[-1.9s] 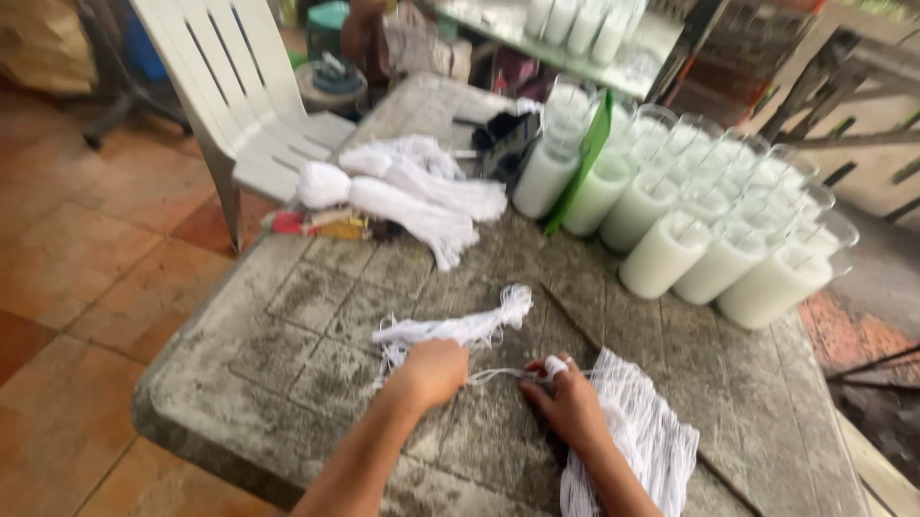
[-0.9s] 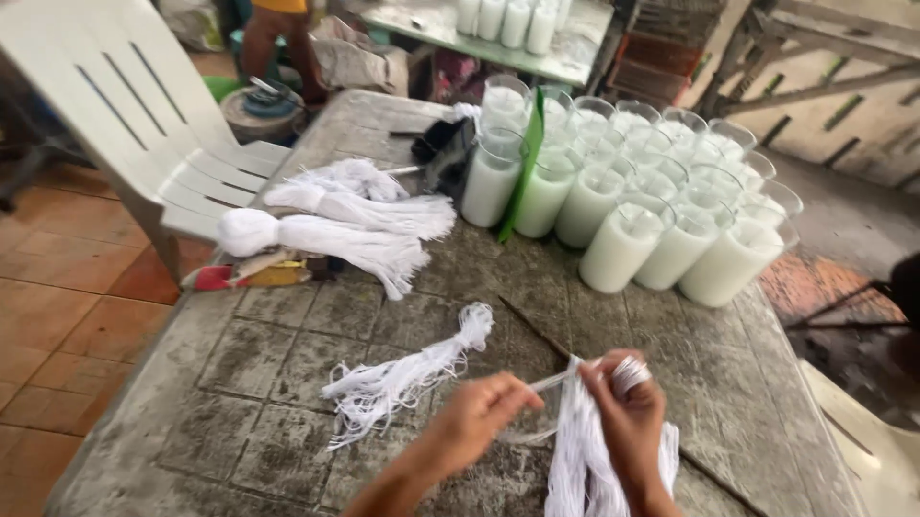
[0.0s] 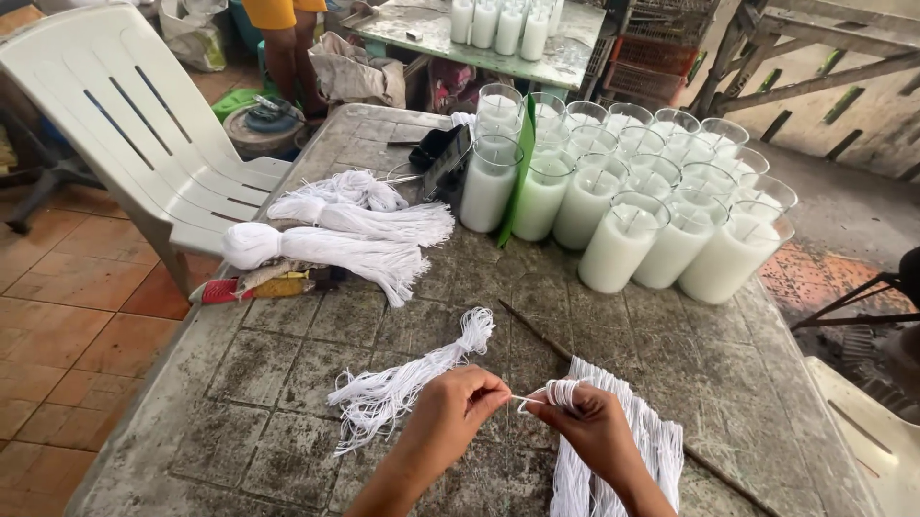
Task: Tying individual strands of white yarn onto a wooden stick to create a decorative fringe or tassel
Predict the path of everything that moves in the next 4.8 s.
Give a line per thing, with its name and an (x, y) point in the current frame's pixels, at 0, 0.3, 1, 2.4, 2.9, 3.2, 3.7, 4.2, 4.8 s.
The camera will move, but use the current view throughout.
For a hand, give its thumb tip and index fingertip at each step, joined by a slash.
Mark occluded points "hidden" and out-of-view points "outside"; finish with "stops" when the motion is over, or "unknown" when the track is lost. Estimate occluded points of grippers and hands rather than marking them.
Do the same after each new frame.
single white yarn strand: (523, 401) (522, 390) (519, 397) (549, 404) (535, 400) (530, 409) (519, 392) (522, 408) (523, 410)
left hand: (506, 399)/(503, 398) (496, 391)/(500, 390) (510, 396)/(512, 394) (545, 418)/(531, 417) (525, 398)/(529, 391) (522, 399)/(520, 397) (505, 384)/(504, 389) (519, 395)/(517, 405) (515, 412)/(510, 425)
right hand: (530, 411)/(529, 403) (542, 400)/(540, 388) (532, 403)/(528, 403) (547, 402)/(546, 401) (539, 408)/(541, 404) (542, 396)/(539, 418) (539, 400)/(533, 412) (530, 405)/(525, 403) (534, 404)/(532, 391)

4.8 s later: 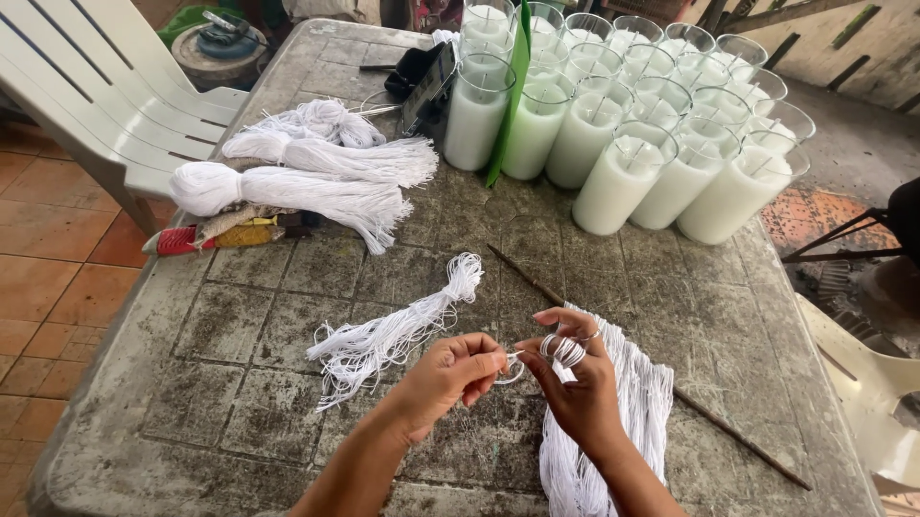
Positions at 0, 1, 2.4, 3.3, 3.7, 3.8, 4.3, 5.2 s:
loose white yarn bundle with knotted end: (395, 329) (395, 329) (387, 330) (474, 354) (384, 331) (311, 317) (387, 338) (387, 338)
thin bunch of white yarn strands: (565, 352) (554, 363) (575, 397) (574, 345) (626, 369) (631, 366) (598, 359) (545, 345)
single white yarn strand: hidden hidden hidden hidden (551, 298) (518, 318) (549, 350) (493, 351)
left hand: (503, 366)/(498, 379) (529, 360)/(529, 344) (463, 313)/(447, 282) (491, 351)/(500, 364) (373, 300)/(370, 294) (285, 281)/(278, 271) (537, 377)/(556, 352) (469, 358)/(460, 380)
right hand: (524, 357)/(521, 343) (574, 332)/(550, 330) (631, 329)/(621, 362) (538, 347)/(532, 350) (680, 306)/(671, 310) (697, 304)/(690, 312) (542, 358)/(548, 344) (515, 355)/(512, 374)

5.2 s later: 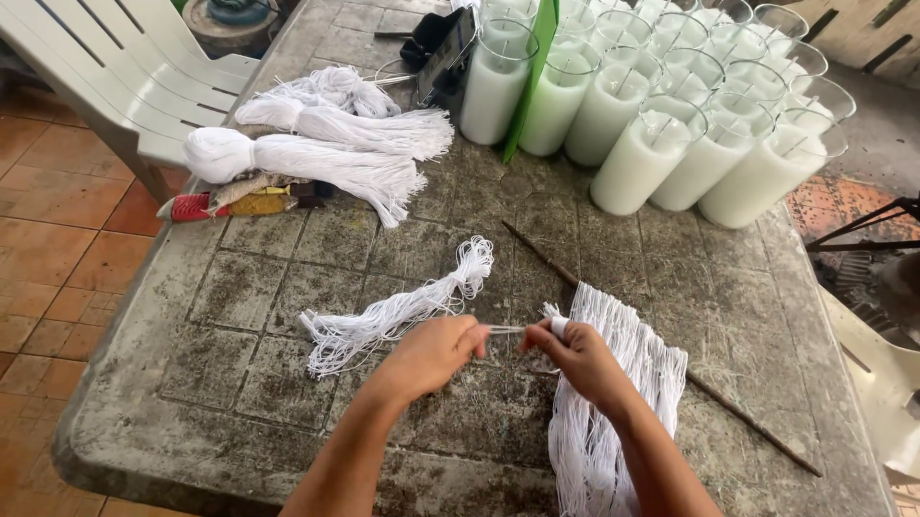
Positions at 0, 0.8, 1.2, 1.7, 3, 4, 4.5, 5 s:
thin bunch of white yarn strands: (558, 325) (560, 327) (568, 326) (547, 339) (577, 321) (581, 329) (584, 327) (576, 328)
single white yarn strand: (505, 329) (522, 317) (526, 339) (511, 335) (523, 326) (534, 337) (539, 338) (522, 363)
left hand: (480, 335)/(470, 356) (524, 333)/(523, 331) (529, 350)/(522, 344) (512, 317)/(506, 318) (510, 335)/(515, 330) (524, 334)/(518, 332) (548, 345)/(534, 336) (534, 340)/(533, 325)
right hand: (527, 333)/(523, 352) (528, 320)/(506, 315) (530, 321)/(527, 331) (502, 347)/(502, 353) (529, 328)/(527, 318) (536, 340)/(536, 331) (542, 333)/(538, 329) (543, 326)/(533, 329)

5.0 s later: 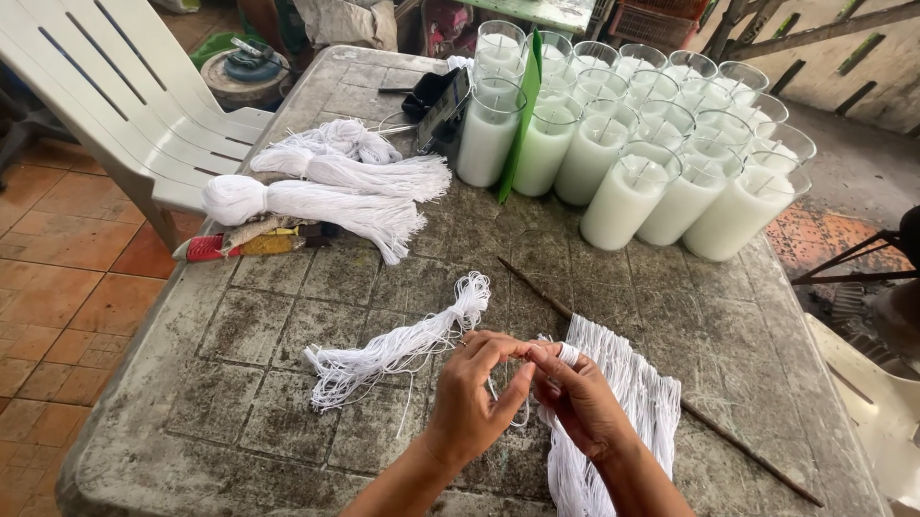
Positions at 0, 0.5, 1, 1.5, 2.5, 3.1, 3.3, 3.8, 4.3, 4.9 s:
loose white yarn bundle with knotted end: (398, 346) (398, 346) (398, 346) (398, 346) (398, 346) (469, 340) (473, 342) (470, 342) (246, 326) (376, 329)
thin bunch of white yarn strands: (568, 355) (560, 350) (561, 351) (549, 364) (599, 345) (593, 345) (590, 344) (617, 347) (585, 443) (620, 385)
single white yarn strand: (517, 388) (523, 358) (510, 356) (517, 364) hidden hidden hidden hidden hidden hidden
left hand: (528, 365)/(526, 350) (514, 356)/(513, 358) (496, 353)/(497, 362) (511, 357)/(504, 349) (480, 332)/(484, 339) (482, 340)/(496, 341) (489, 342)/(499, 345) (482, 344)/(494, 347) (229, 311)/(204, 300) (503, 365)/(518, 382)
right hand: (537, 353)/(528, 357) (539, 348)/(547, 378) (533, 352)/(529, 351) (515, 385)/(518, 386) (692, 312)/(692, 326) (576, 332)/(555, 315) (554, 338)/(543, 314) (563, 342)/(566, 344) (584, 496)/(594, 484) (630, 312)/(638, 312)

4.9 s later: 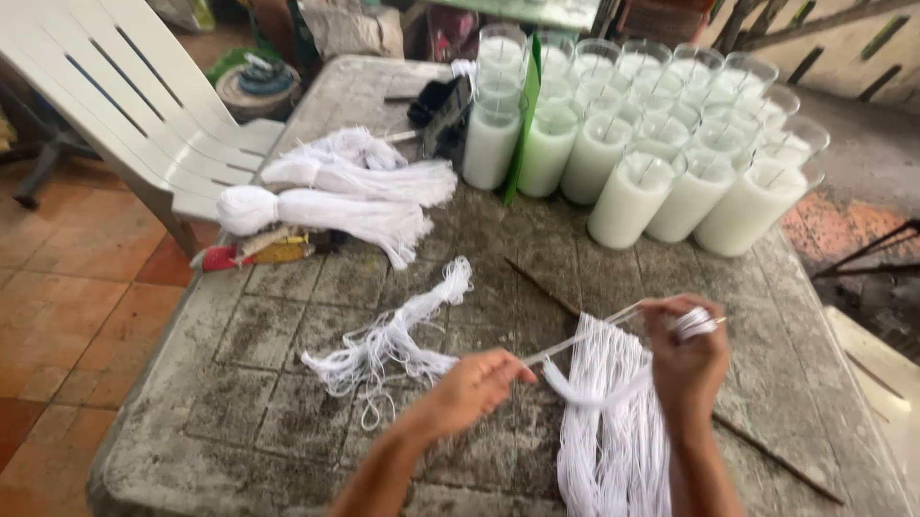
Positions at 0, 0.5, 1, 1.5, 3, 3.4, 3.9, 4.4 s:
thin bunch of white yarn strands: (632, 385) (554, 352) (567, 351) (572, 349) (625, 381) (621, 394) (587, 351) (559, 363)
single white yarn strand: (582, 336) (492, 344) (518, 359) (509, 360) (554, 312) (495, 391) (522, 371) (516, 386)
left hand: (512, 366)/(528, 383) (466, 355)/(462, 349) (502, 352)/(498, 356) (474, 356)/(465, 355) (446, 325)/(453, 319) (467, 336)/(473, 333) (515, 364)/(516, 365) (519, 366)/(521, 369)
right hand: (640, 310)/(649, 310) (529, 367)/(525, 348) (540, 358)/(536, 371) (542, 354)/(544, 364) (662, 305)/(659, 305) (643, 311)/(623, 313) (541, 356)/(537, 350) (521, 379)/(521, 377)

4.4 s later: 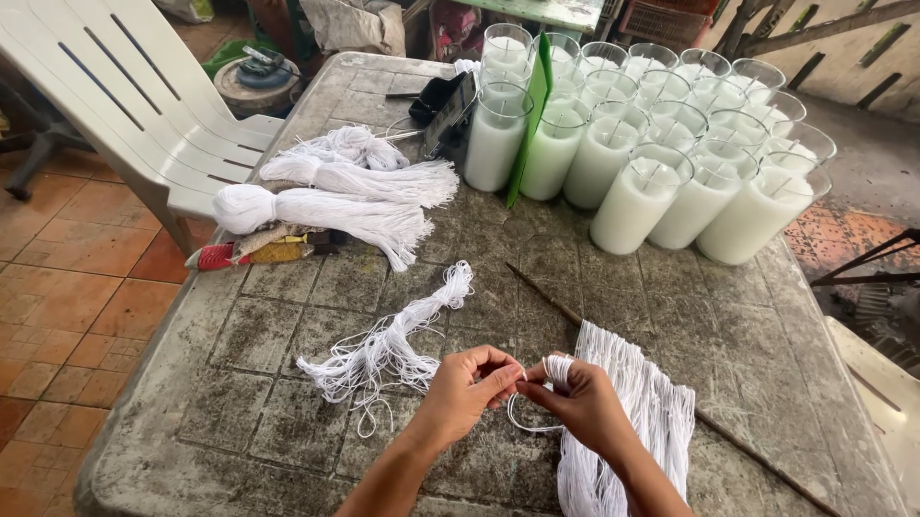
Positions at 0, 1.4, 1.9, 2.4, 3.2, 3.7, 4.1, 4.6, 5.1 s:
thin bunch of white yarn strands: (558, 371) (579, 369) (570, 365) (565, 365) (579, 363) (570, 360) (561, 365) (568, 362) (556, 368)
single white yarn strand: (515, 393) (542, 372) (533, 378) (538, 372) (540, 372) (541, 380) (522, 375) (514, 360) (515, 375)
left hand: (518, 374)/(519, 376) (536, 372)/(527, 373) (528, 377)/(532, 365) (533, 373)/(528, 368) (535, 377)/(535, 361) (535, 383)/(526, 380) (512, 365)/(504, 361) (487, 351)/(476, 333) (505, 374)/(503, 348)
right hand: (519, 387)/(519, 385) (544, 369)/(542, 368) (543, 366)/(540, 371) (543, 362)/(541, 376) (546, 357)/(555, 390) (543, 355)/(542, 384) (533, 362)/(540, 394) (535, 362)/(531, 378) (519, 374)/(517, 377)

